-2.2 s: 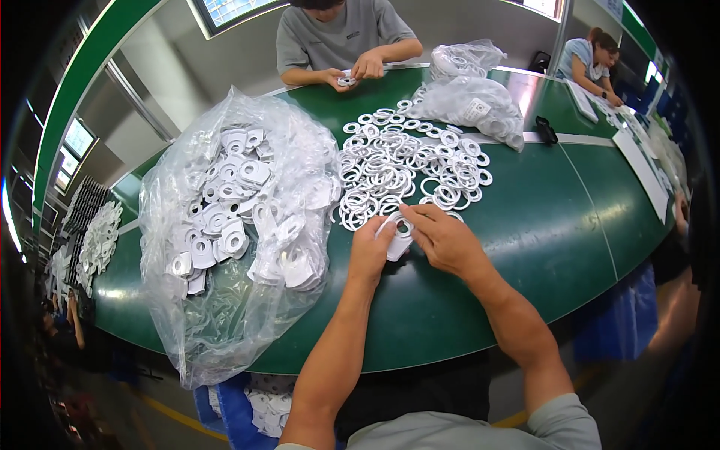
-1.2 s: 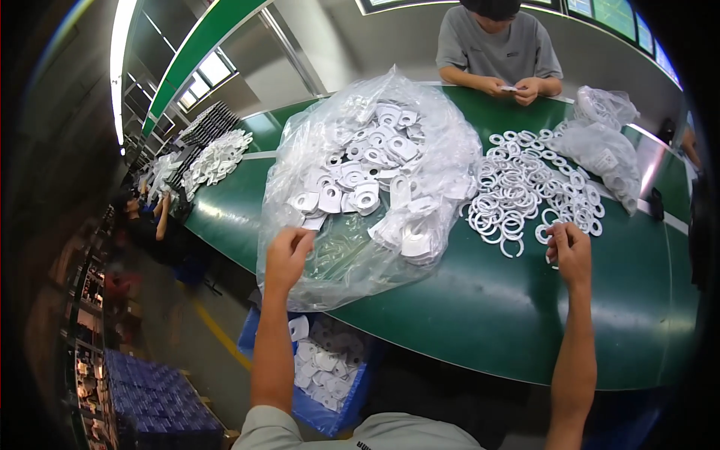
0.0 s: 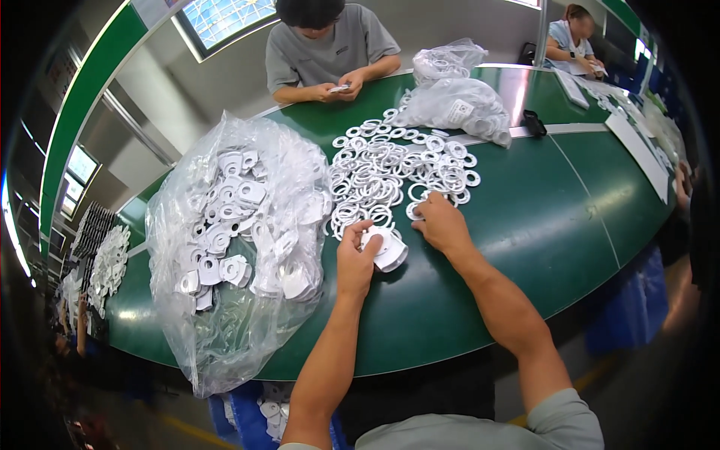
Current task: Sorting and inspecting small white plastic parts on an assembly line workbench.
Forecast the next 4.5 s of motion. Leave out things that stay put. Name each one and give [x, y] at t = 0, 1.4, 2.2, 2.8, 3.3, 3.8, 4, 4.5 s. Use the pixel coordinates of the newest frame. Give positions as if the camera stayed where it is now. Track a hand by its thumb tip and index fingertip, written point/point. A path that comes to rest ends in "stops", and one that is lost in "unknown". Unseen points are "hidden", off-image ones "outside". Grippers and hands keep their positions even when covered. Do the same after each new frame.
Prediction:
white plastic plate with round hole: [386, 249] [370, 248] [370, 252] [380, 258] [367, 247] [377, 248] [377, 248] [371, 245]
flat white plastic ring: [416, 210] [378, 225] [369, 237] [377, 244] [362, 235] [373, 237] [373, 237] [368, 234]
white C-shaped plastic clip: hidden hidden [436, 228] [436, 228] [436, 225] [433, 227] [427, 230] [387, 240]
left hand: [378, 235]/[370, 222] [354, 228]/[370, 233] [361, 232]/[379, 231] [358, 233]/[382, 232] [355, 229]/[365, 228] [369, 235]/[376, 230] [369, 234]/[376, 230] [357, 231]/[369, 228]
right hand: [418, 223]/[421, 215] [394, 229]/[393, 221] [381, 250]/[379, 240] [391, 255]/[388, 249] [435, 236]/[440, 225] [435, 226]/[431, 217] [433, 217]/[435, 212] [399, 245]/[393, 242]

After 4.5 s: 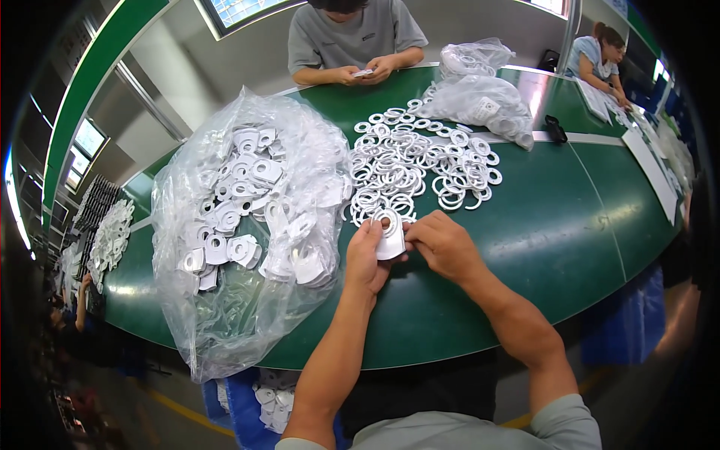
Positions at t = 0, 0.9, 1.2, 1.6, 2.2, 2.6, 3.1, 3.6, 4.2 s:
white plastic plate with round hole: [389, 235] [410, 240] [411, 240] [410, 238] [409, 238] [412, 238] [399, 234] [398, 221] [399, 234]
flat white plastic ring: [387, 223] [411, 228] [412, 228] [408, 225] [410, 225] [414, 228] [408, 228] [409, 221] [409, 232]
left hand: [377, 219]/[389, 218] [384, 218]/[409, 220] [392, 220]/[414, 224] [399, 225]/[410, 218] [397, 224]/[405, 212] [407, 231]/[403, 202] [386, 218]/[389, 206] [406, 233]/[384, 203] [394, 229]/[380, 208]
right hand: [419, 237]/[414, 233] [430, 219]/[428, 226] [427, 221]/[428, 227] [424, 222]/[428, 227] [413, 242]/[425, 232] [415, 243]/[429, 234] [425, 225]/[422, 233] [423, 227]/[421, 230] [421, 239]/[424, 239]

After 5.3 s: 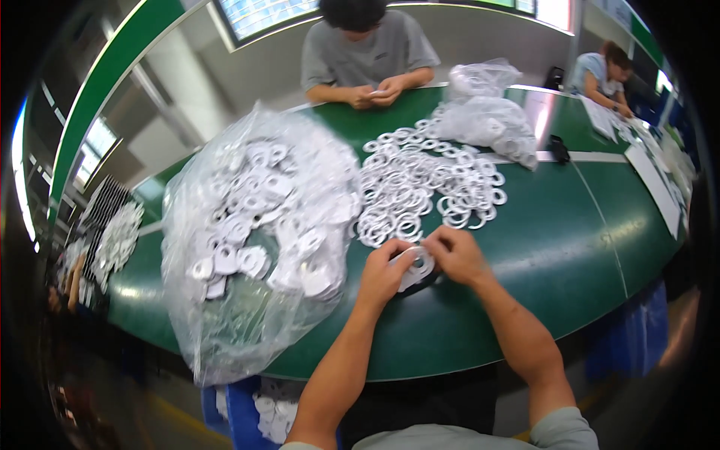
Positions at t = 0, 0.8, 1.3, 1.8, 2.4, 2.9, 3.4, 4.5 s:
white plastic plate with round hole: [253, 261] [257, 266] [221, 261] [396, 231] [411, 244] [421, 256] [407, 246] [409, 247]
flat white plastic ring: hidden hidden [498, 198] [499, 195] [485, 212] [424, 245] [404, 234] [409, 235]
left hand: [412, 253]/[413, 252] [257, 275]/[261, 256] [224, 264]/[222, 257] [397, 234]/[396, 223] [413, 251]/[411, 233] [426, 256]/[425, 240] [403, 237]/[408, 231] [407, 236]/[413, 233]
right hand: [429, 242]/[431, 246] [481, 200]/[477, 210] [493, 202]/[498, 198] [497, 200]/[498, 190] [487, 214]/[496, 210] [434, 237]/[437, 229] [465, 221]/[467, 216] [460, 214]/[455, 212]

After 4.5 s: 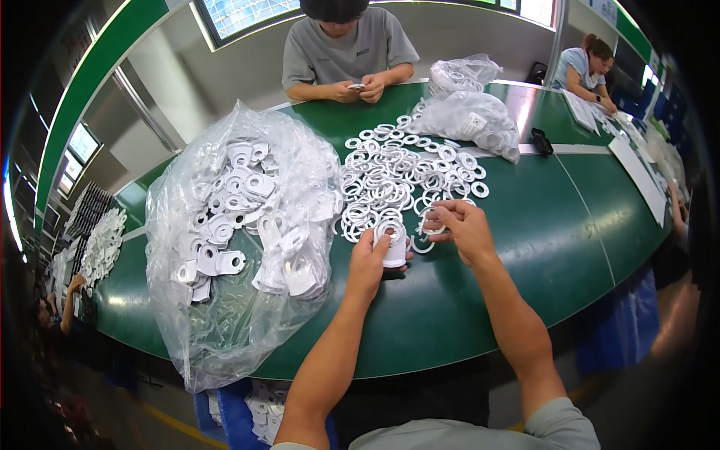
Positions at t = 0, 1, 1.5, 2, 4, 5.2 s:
flat white plastic ring: [389, 232] [380, 229] [399, 243] [403, 235] [397, 232] [398, 231]
white C-shaped plastic clip: [433, 220] [406, 233] [414, 242] [413, 225] [400, 230] [401, 230]
right hand: [439, 208]/[435, 207] [412, 243]/[409, 238] [423, 244]/[418, 241] [428, 222]/[428, 225] [403, 242]/[410, 244] [406, 246]/[410, 248]

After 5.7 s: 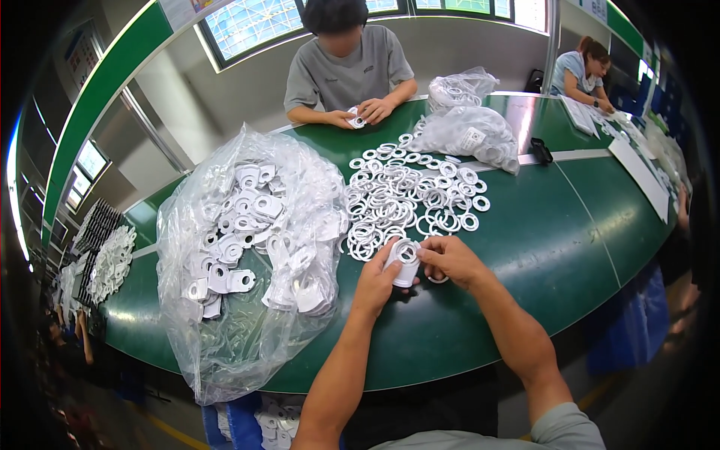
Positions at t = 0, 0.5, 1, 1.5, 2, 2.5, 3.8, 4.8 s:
white plastic plate with round hole: [403, 262] [398, 269] [382, 251] hidden hidden hidden [394, 279] [404, 270]
flat white plastic ring: [406, 252] [402, 260] [389, 248] hidden hidden hidden [400, 274] [408, 262]
white C-shaped plastic clip: [408, 252] [405, 260] hidden hidden hidden hidden [402, 275] [410, 262]
left hand: [399, 262]/[398, 239] [396, 262]/[400, 242] [396, 260]/[394, 249] [403, 252]/[408, 245] [384, 268]/[394, 259] [397, 273]/[398, 252] [391, 266]/[394, 264] [395, 259]/[398, 254]
right hand: [418, 254]/[417, 259] [420, 257]/[418, 264] [397, 259]/[397, 256] [390, 258]/[386, 248] [396, 256]/[403, 253] [409, 250]/[413, 249] [411, 268]/[418, 270] [427, 262]/[419, 259]

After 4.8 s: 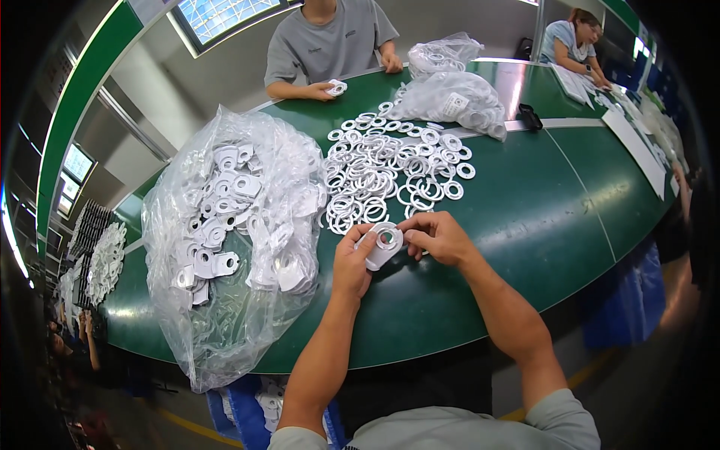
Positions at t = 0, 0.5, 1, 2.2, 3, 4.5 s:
white plastic plate with round hole: [382, 244] [290, 360] hidden hidden hidden hidden
white plastic plate with round hole: [225, 263] [225, 263] [225, 261] [391, 244] [359, 233] [394, 239]
flat white plastic ring: [387, 236] [297, 355] hidden hidden hidden hidden
white C-shaped plastic clip: [389, 236] [298, 354] hidden hidden hidden hidden
flat white plastic ring: hidden hidden [447, 194] [405, 219] [355, 222] [393, 227]
white C-shaped plastic clip: hidden hidden [417, 243] [417, 243] [418, 235] [401, 223]
left hand: [373, 233]/[376, 227] [286, 350]/[287, 339] [224, 267]/[227, 256] [381, 233]/[388, 222] [350, 224]/[357, 216] [374, 222]/[392, 224]
right hand: [406, 235]/[398, 232] [410, 227]/[405, 232] [450, 190]/[444, 197] [413, 212]/[417, 207] [421, 244]/[424, 239] [407, 219]/[412, 223]

